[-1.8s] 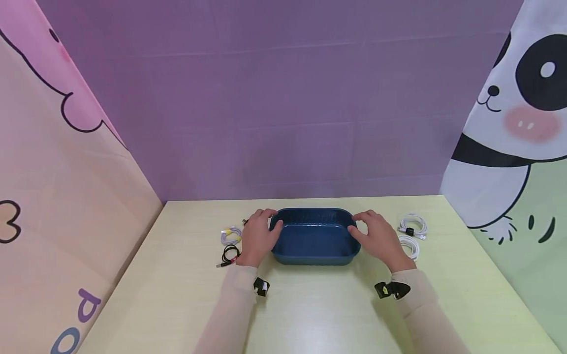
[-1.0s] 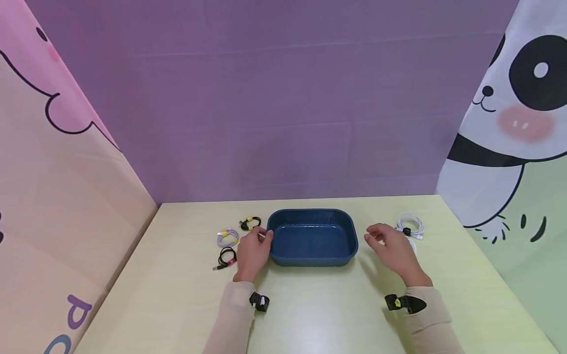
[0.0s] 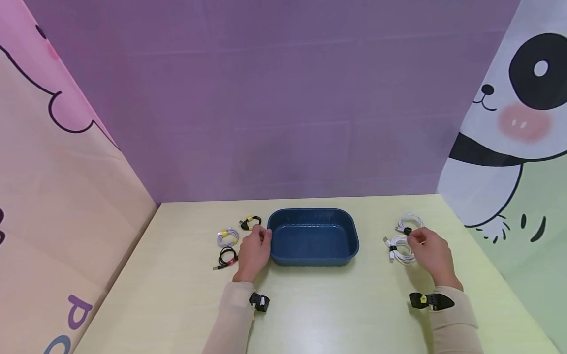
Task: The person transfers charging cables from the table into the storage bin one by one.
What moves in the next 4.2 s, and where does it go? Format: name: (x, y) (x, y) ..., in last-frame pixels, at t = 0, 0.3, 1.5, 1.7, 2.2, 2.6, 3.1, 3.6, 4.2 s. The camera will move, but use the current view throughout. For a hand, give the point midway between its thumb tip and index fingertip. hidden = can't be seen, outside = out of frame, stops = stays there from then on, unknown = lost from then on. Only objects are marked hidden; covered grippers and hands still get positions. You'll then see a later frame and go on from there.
right hand: (399, 235) (402, 238) (402, 249) stops

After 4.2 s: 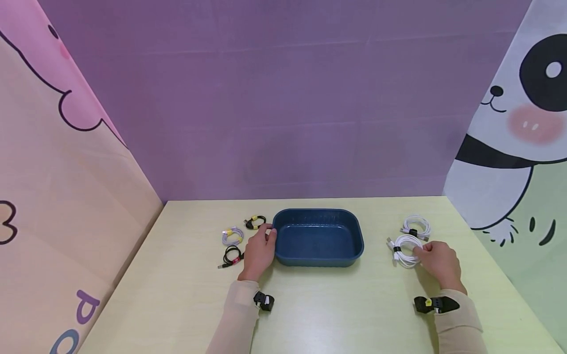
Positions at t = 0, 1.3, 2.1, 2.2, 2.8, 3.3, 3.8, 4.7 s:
large coiled white cable with black strap: (406, 250) (405, 246) (402, 243) (401, 242) (400, 239) (398, 236) (397, 235) (393, 233)
right hand: (407, 251) (406, 247) (403, 244) (402, 243) (401, 239) (400, 238) (398, 236) (394, 235)

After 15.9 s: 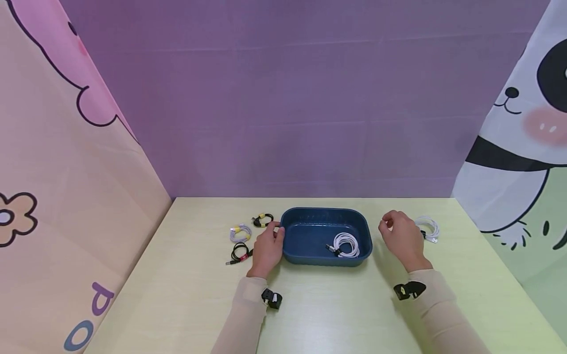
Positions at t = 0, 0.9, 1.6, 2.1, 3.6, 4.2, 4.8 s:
small coiled white cable with black strap: (426, 229) hidden (423, 227) (422, 227) (418, 222) (412, 214) (405, 209)
right hand: (374, 220) (402, 223) (408, 233) (408, 234) (405, 226) (397, 219) (391, 214)

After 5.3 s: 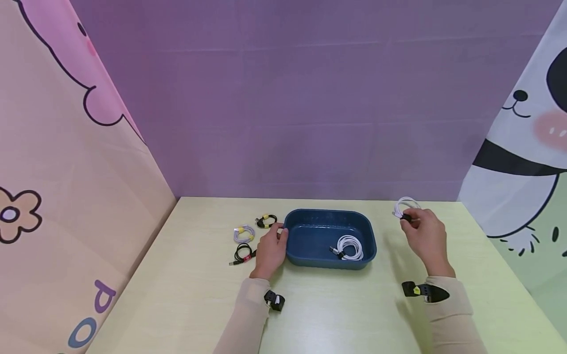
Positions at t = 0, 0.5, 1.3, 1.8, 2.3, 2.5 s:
small coiled white cable with black strap: (407, 209) (402, 208) (393, 207) (384, 208) (378, 209) (375, 209)
right hand: (392, 216) (387, 215) (379, 215) (371, 217) (364, 218) (362, 218)

